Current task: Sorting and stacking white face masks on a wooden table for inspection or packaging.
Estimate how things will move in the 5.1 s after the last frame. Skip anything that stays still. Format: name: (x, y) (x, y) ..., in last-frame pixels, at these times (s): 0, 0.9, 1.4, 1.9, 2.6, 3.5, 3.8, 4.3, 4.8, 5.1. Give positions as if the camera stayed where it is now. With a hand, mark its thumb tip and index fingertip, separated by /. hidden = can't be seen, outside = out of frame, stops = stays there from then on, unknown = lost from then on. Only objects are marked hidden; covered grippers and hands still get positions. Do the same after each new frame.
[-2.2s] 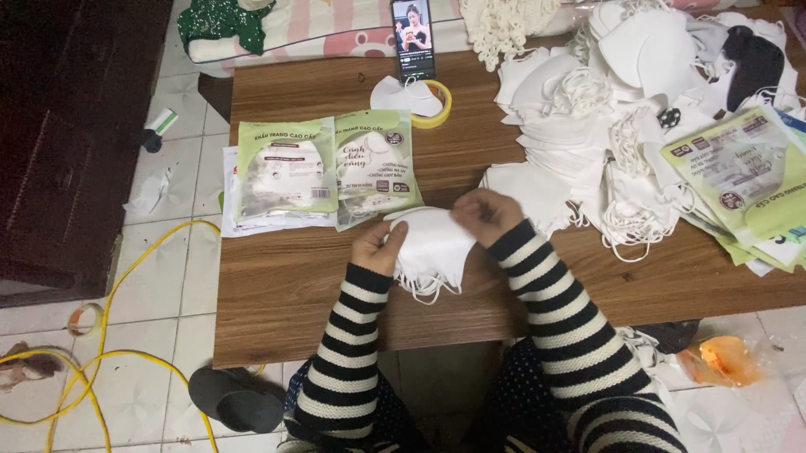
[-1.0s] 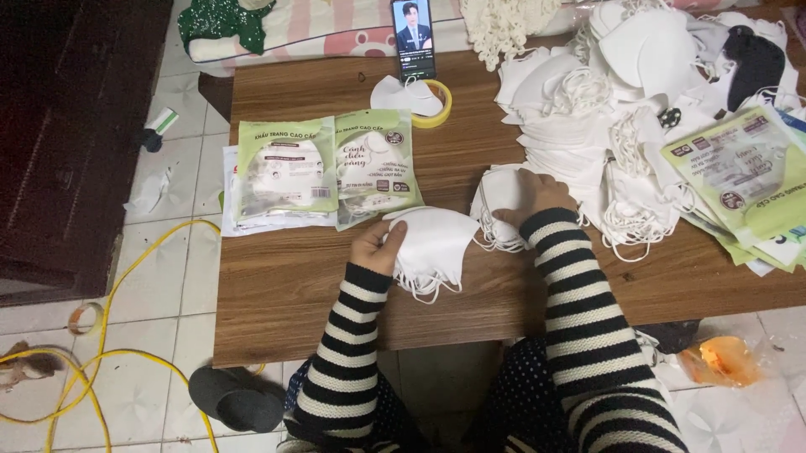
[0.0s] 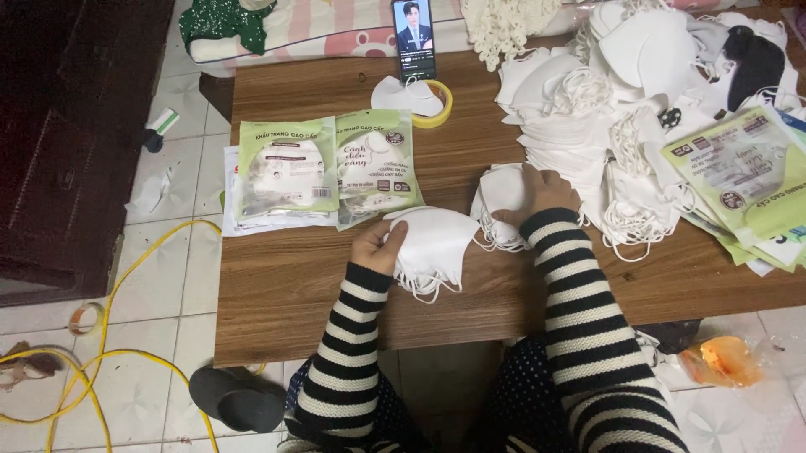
stack of white face masks: (432, 247) (422, 254) (422, 254) (431, 250) (430, 249) (415, 240) (402, 230) stops
white face mask: (511, 191) (444, 229) (442, 231) (434, 239) hidden hidden hidden hidden hidden hidden
left hand: (402, 224)/(408, 228) (402, 224)/(407, 227) (402, 223)/(405, 227) (401, 224)/(407, 227) (400, 223)/(409, 227) (391, 217)/(395, 219) (370, 212)/(376, 213) (367, 210)/(371, 211) (372, 210)/(377, 213) (372, 210)/(378, 214)
right hand: (495, 213)/(526, 166) (443, 238)/(451, 208) (445, 229)/(453, 227) (446, 217)/(445, 222) (437, 222)/(444, 221) (431, 258)/(443, 200) (457, 277)/(442, 239) (459, 215)/(460, 205) (526, 194)/(555, 170) (531, 194)/(558, 169)

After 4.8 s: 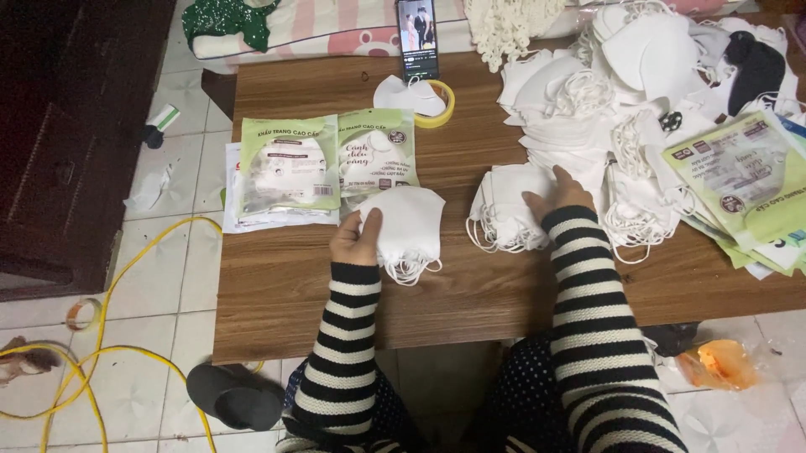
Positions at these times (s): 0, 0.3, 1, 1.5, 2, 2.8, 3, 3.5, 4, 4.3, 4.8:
stack of white face masks: (407, 228) (406, 228) (408, 242) (429, 238) (414, 247) (418, 272) (419, 261) (417, 264) (417, 266) (417, 255) (406, 254)
white face mask: (519, 194) (519, 191) (460, 224) (436, 232) hidden hidden hidden hidden hidden hidden hidden
left hand: (374, 208)/(379, 212) (374, 208)/(380, 213) (395, 215)/(397, 217) (390, 219)/(399, 222) (385, 224)/(382, 221) (387, 235)/(385, 240) (381, 246)/(390, 236) (348, 237)/(366, 246) (394, 257)/(368, 216) (391, 229)/(370, 203) (382, 212)/(382, 214)
right hand: (528, 194)/(556, 170) (532, 194)/(559, 169) (480, 189)/(483, 184) (452, 206)/(456, 203) (442, 228)/(428, 205) (430, 286)/(430, 232) (426, 268)/(433, 243) (437, 293)/(423, 242) (442, 235)/(448, 191) (428, 251)/(434, 241) (401, 258)/(407, 247)

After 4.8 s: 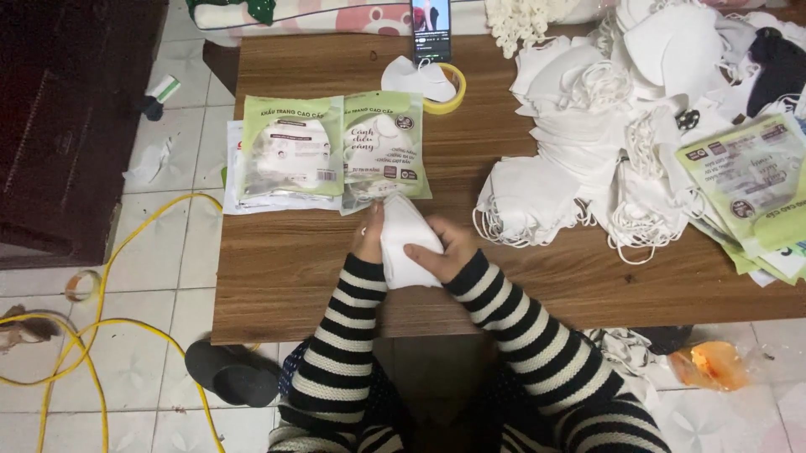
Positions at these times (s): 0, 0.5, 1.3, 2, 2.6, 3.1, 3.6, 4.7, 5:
stack of white face masks: (408, 242) (399, 252) (398, 253) (402, 255) (407, 266) stops
left hand: (386, 198)/(385, 199) (374, 201)/(384, 204) (338, 232)/(357, 233) (389, 196)/(407, 205) (391, 209)/(405, 217) (392, 206)/(403, 224) (391, 207)/(405, 221) stops
right hand: (403, 246)/(410, 234) (426, 239)/(417, 221) (415, 236)/(410, 208) (425, 244)/(417, 209) (425, 242)/(421, 228) (421, 245)/(418, 228) (433, 231)/(425, 214) (427, 242)/(419, 229) (416, 250)/(414, 228)

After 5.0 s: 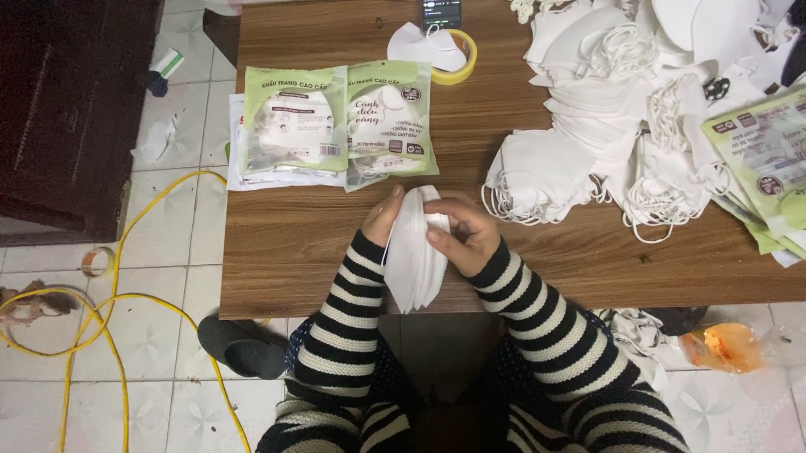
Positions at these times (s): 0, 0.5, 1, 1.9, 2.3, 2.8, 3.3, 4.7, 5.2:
stack of white face masks: (416, 249) (417, 248) (416, 248) (418, 246) (420, 245) (428, 242) (409, 219) (338, 233) (327, 253)
green and clear mask pouch: (768, 159) (768, 159) (768, 159) (768, 159) (768, 159) (768, 159) (768, 159) (759, 145) (779, 138)
left hand: (398, 187)/(414, 198) (398, 188)/(414, 195) (401, 187)/(416, 194) (400, 187)/(414, 196) (403, 187)/(414, 196) (410, 192)/(408, 197) (416, 238)/(390, 219) (401, 229)/(398, 209) (351, 276)/(340, 255)
right hand: (424, 234)/(422, 210) (431, 230)/(427, 210) (437, 221)/(426, 214) (432, 224)/(425, 212) (437, 220)/(430, 208) (430, 220)/(442, 172) (433, 209)/(441, 163) (781, 197)/outside outside

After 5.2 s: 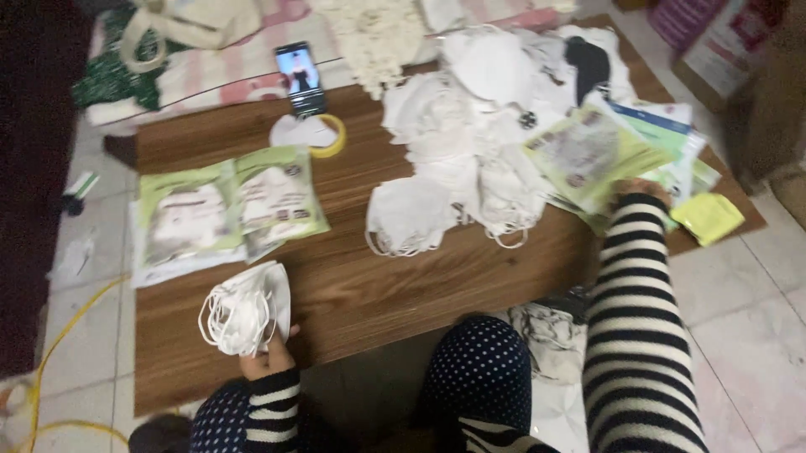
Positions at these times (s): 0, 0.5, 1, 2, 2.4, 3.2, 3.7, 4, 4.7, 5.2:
stack of white face masks: (247, 310) (114, 381) (162, 361) (381, 276) (385, 280) (368, 288) (357, 306) (361, 328) hidden hidden
green and clear mask pouch: (594, 154) (375, 159) (301, 294) (292, 294) (296, 293) (298, 301) (286, 309) (301, 314) (331, 371) (311, 300)
left hand: (272, 327)/(261, 310) (159, 381)/(133, 370) (205, 374)/(222, 371) (321, 298)/(317, 300) (345, 299)/(334, 282) (330, 299)/(327, 296) (325, 310)/(321, 296) (350, 319)/(346, 293) (355, 324)/(355, 325) (262, 281)/(278, 285)
right hand: (622, 183)/(631, 186) (403, 232)/(407, 234) (356, 278)/(349, 276) (390, 284)/(390, 262) (402, 287)/(391, 264) (373, 290)/(378, 276) (352, 312)/(351, 295) (343, 302)/(350, 315) (340, 308)/(350, 305) (375, 295)/(394, 232)

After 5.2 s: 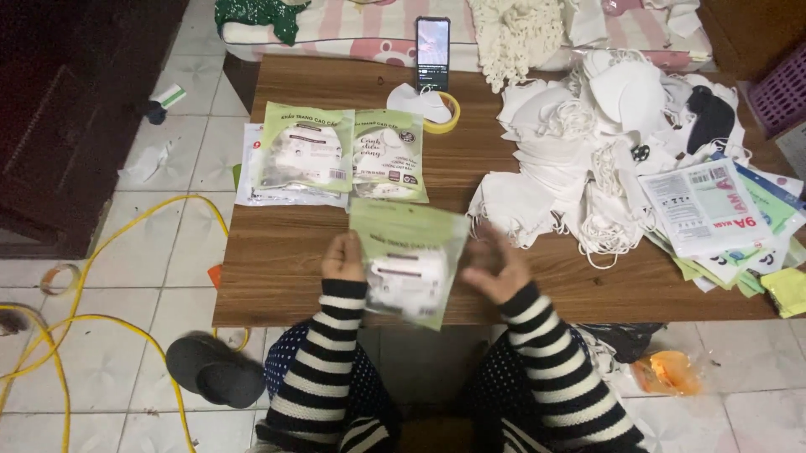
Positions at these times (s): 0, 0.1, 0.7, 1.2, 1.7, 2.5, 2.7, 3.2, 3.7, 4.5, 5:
green and clear mask pouch: (405, 262) (398, 256) (410, 144) (392, 145) stops
white face mask: hidden hidden hidden hidden (502, 184) (502, 184) (507, 195) (505, 198) (504, 186) (431, 209) (433, 213)
left hand: (350, 234)/(362, 241) (347, 232)/(359, 243) (349, 241)/(347, 232) (357, 241)/(360, 237) (374, 232)/(377, 228) (409, 202)/(414, 201) (411, 205)/(416, 204) (409, 207)/(413, 208) (412, 211)/(418, 207) (409, 199)/(414, 196) (407, 198)/(414, 185)
right hand: (458, 275)/(485, 222) (426, 304)/(440, 258) (438, 154)/(452, 148) (431, 135)/(452, 123) (526, 174)/(537, 166) (518, 202)/(538, 187) (518, 206)/(528, 188) (518, 208)/(522, 184) (522, 180)/(522, 177) (527, 188)/(529, 175) (500, 198)/(527, 165)

